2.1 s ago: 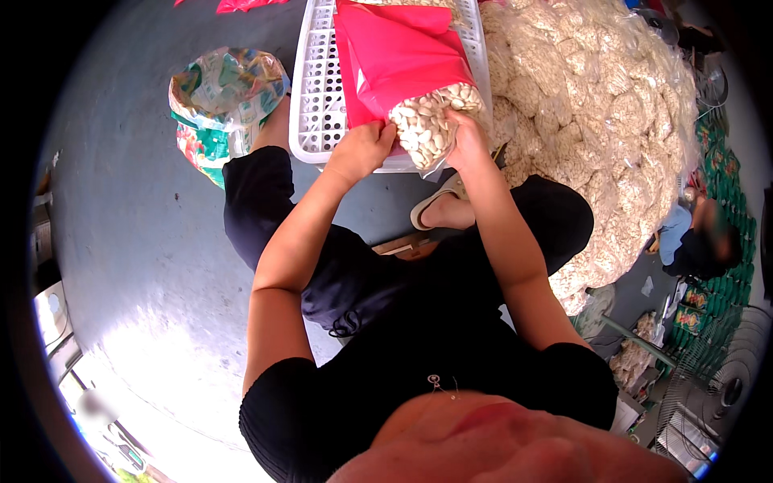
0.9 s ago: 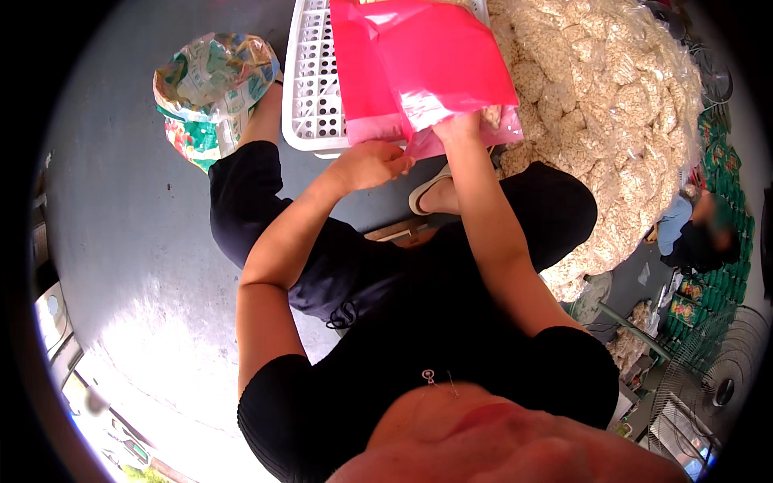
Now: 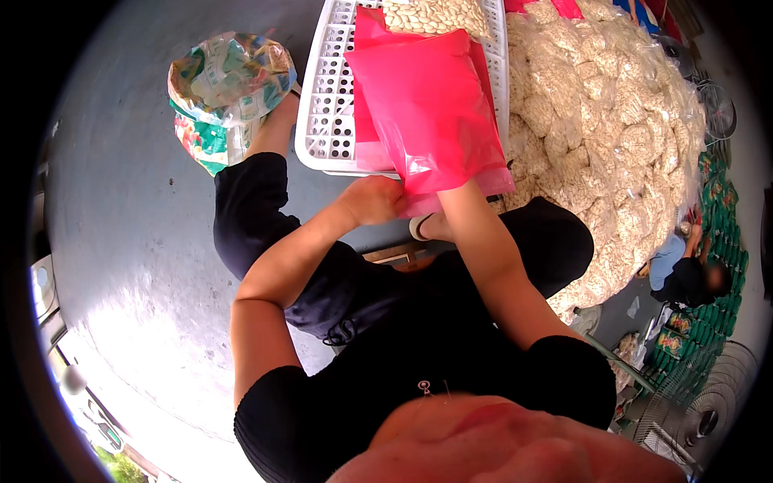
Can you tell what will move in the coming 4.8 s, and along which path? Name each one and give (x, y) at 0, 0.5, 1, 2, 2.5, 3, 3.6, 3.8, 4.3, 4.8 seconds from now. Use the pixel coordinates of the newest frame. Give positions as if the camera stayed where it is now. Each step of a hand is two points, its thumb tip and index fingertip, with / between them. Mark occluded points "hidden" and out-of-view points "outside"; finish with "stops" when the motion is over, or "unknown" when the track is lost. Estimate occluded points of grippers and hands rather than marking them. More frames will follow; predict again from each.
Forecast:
red plastic mailer bag: (429, 111) (407, 103) (428, 122) (424, 116) (430, 103) (430, 125) (426, 122) (430, 120) hidden hidden
left hand: (404, 199)/(391, 202) (380, 175)/(373, 188) (421, 178)/(403, 176) (244, 149)/(233, 135) (368, 156)/(379, 149) (358, 112)/(361, 121) (368, 101)/(355, 96) (359, 110)/(354, 106) (366, 108)/(353, 105) (422, 133)/(414, 134)
right hand: (443, 98)/(425, 86) (432, 107)/(427, 98) (492, 175)/(494, 173) (504, 167)/(501, 162) (501, 147)/(487, 138) (499, 118)/(489, 126) (445, 82)/(459, 60) (402, 91)/(425, 79) outside (513, 274)/(537, 265)

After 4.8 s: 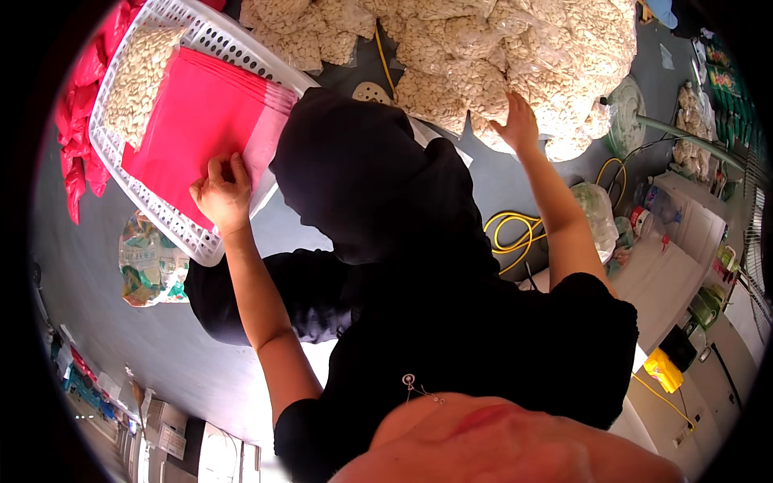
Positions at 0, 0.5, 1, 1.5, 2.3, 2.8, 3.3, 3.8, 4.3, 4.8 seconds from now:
red plastic mailer bag: (211, 135) (211, 135) (211, 135) (187, 131) (169, 145) (171, 137) (217, 92) (215, 112) (233, 138) (224, 134)
clear bag of pumpkin seeds: hidden (501, 89) outside (270, 140) (273, 173) (279, 153) (276, 131) hidden hidden hidden
left hand: (234, 152)/(230, 161) (239, 151)/(231, 159) (241, 166)/(230, 158) (218, 164)/(217, 157) (198, 151)/(188, 145) (207, 174)/(185, 177) (253, 192)/(259, 199) (281, 205)/(278, 213) (312, 238)/(309, 234) (306, 115)/(307, 109)
right hand: (492, 120)/(509, 92) (497, 75)/(496, 56) outside (280, 145)/(269, 130) (260, 175)/(253, 156) (248, 133)/(255, 134) (237, 89)/(221, 97) (198, 113)/(190, 108) (316, 114)/(322, 87) (328, 103)/(332, 96)

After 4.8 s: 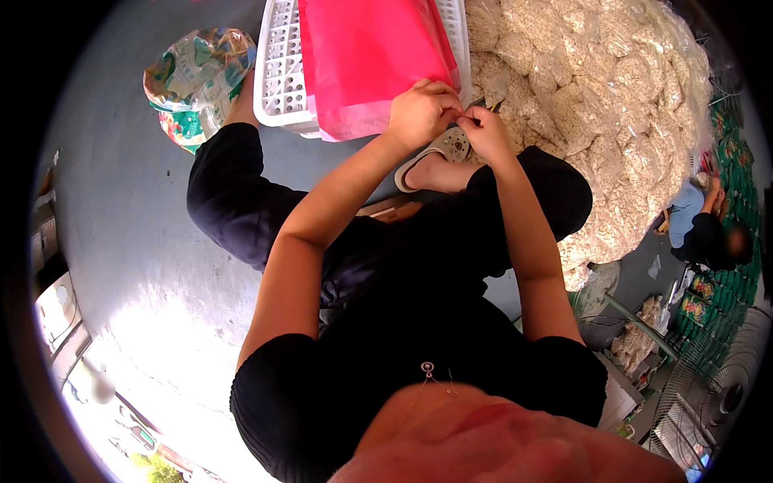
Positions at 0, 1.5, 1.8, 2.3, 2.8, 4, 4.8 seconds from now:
red plastic mailer bag: hidden hidden hidden hidden (378, 53) (378, 53) (364, 29)
clear bag of pumpkin seeds: hidden hidden hidden hidden hidden (578, 208) (443, 78)
left hand: (454, 111)/(458, 109) (305, 50)/(311, 69) (321, 56)/(313, 69) (306, 61)/(309, 50) (331, 58)/(333, 48) (366, 93)/(367, 67) (364, 75)/(369, 71)
right hand: (458, 119)/(460, 118) (453, 24)/(446, 35) (426, 27)/(446, 42) (340, 27)/(365, 13) (592, 42)/(599, 42) (605, 244)/(598, 224) (461, 100)/(455, 74)

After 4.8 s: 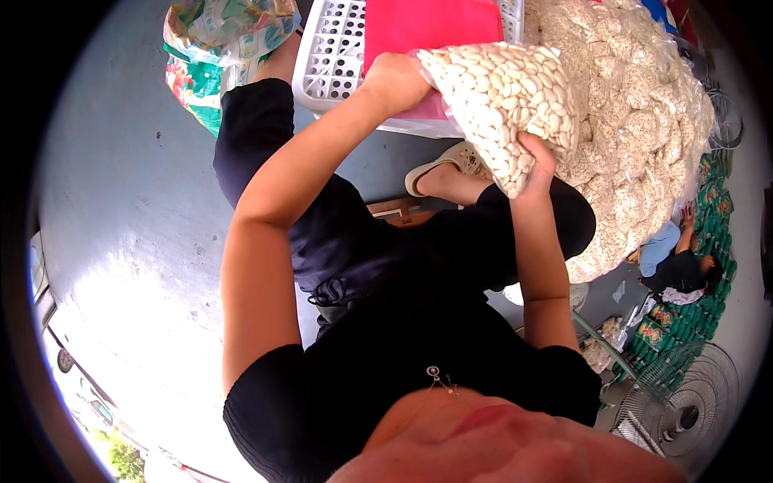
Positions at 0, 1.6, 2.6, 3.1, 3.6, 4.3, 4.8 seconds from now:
red plastic mailer bag: (432, 30) (455, 24) (467, 54) (436, 58) (437, 71) (425, 98) (416, 91)
clear bag of pumpkin seeds: (505, 106) (487, 100) (481, 119) hidden hidden hidden hidden
left hand: (418, 77)/(422, 73) (465, 78)/(462, 60) (424, 130)/(431, 123) (411, 156)/(409, 155) (396, 141)/(396, 150) (461, 168)/(453, 155) (476, 152)/(481, 142)
right hand: (520, 134)/(513, 104) (480, 116)/(481, 99) (485, 95)/(487, 86) (465, 65)/(441, 48) (482, 103)/(485, 89) (478, 146)/(478, 139) (478, 152)/(479, 148)

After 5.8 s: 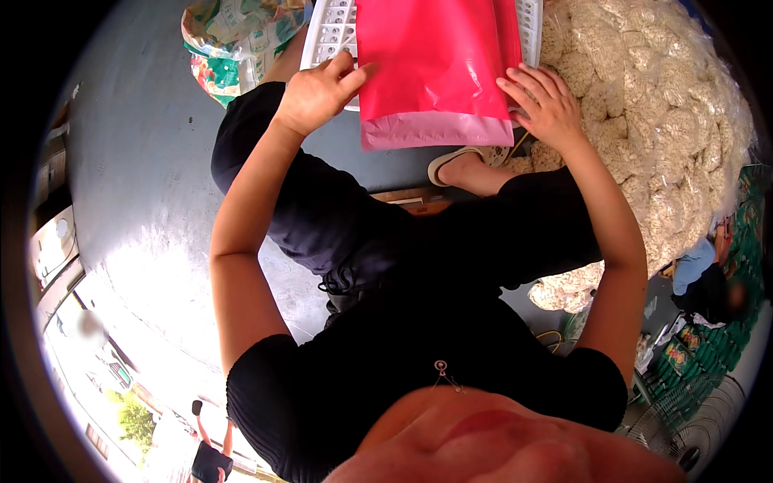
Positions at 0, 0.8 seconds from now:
red plastic mailer bag: (432, 66) (436, 47)
left hand: (350, 85)/(371, 66) (367, 93)/(369, 92)

